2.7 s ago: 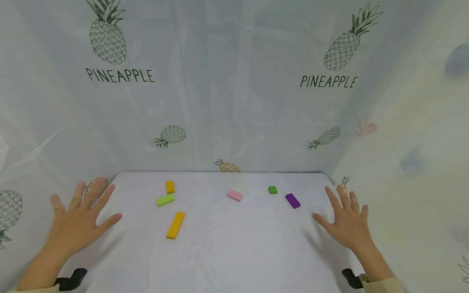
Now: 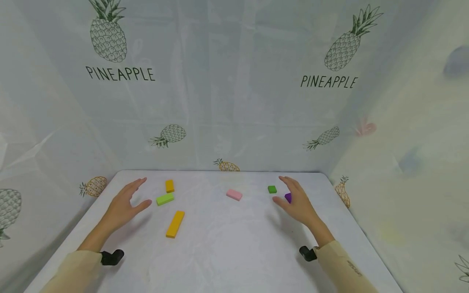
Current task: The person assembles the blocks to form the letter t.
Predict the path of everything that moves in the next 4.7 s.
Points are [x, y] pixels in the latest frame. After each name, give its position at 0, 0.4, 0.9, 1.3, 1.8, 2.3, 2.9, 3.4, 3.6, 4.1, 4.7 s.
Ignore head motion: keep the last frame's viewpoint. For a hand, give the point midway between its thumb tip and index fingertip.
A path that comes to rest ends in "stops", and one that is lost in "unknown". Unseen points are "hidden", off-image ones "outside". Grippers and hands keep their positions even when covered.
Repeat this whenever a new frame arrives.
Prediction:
left hand: [145, 192] [150, 192] [157, 192] [160, 197] [159, 201] [160, 202] stops
right hand: [279, 189] [272, 190] [265, 191] [260, 192] [257, 192] [255, 191] [253, 192] [252, 192] [251, 192] [247, 190] [242, 191]

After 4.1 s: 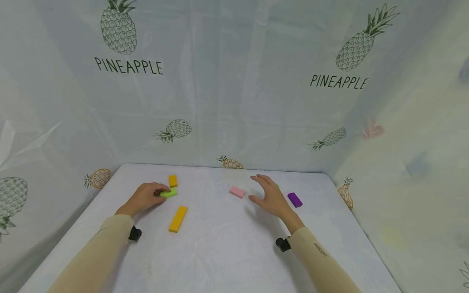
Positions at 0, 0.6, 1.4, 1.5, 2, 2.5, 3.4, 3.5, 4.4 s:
right hand: [251, 189] [246, 189] [242, 189] [241, 190] [239, 192] [237, 196] stops

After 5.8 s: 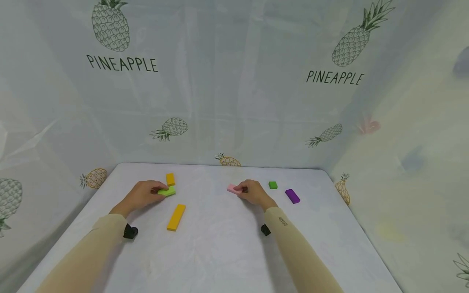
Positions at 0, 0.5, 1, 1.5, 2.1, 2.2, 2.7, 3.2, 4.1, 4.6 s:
light green block: [167, 192] [178, 191] [194, 195] [207, 202] [217, 207] [218, 208] [222, 211] stops
left hand: [164, 196] [175, 196] [192, 199] [205, 207] [216, 212] [217, 213] [221, 216] stops

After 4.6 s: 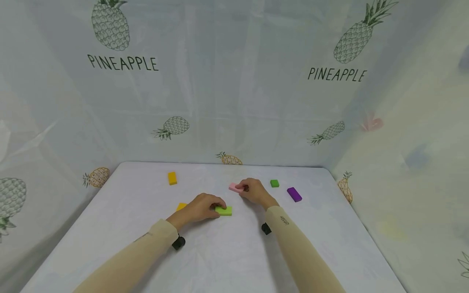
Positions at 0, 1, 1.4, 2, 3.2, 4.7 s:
pink block: [236, 188] [236, 188] [237, 190] [237, 194] [239, 201] [241, 209]
right hand: [238, 193] [239, 192] [239, 193] [240, 197] [243, 204] [244, 214]

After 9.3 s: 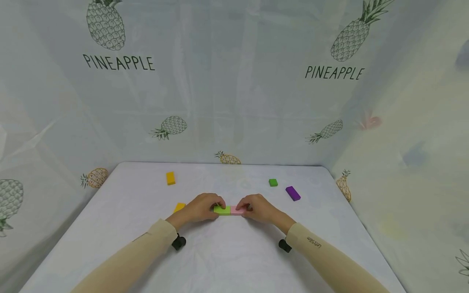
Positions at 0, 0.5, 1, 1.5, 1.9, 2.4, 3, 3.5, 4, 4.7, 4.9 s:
left hand: [222, 215] [221, 211] [204, 189] [186, 181] [178, 178] [172, 180] [169, 181] stops

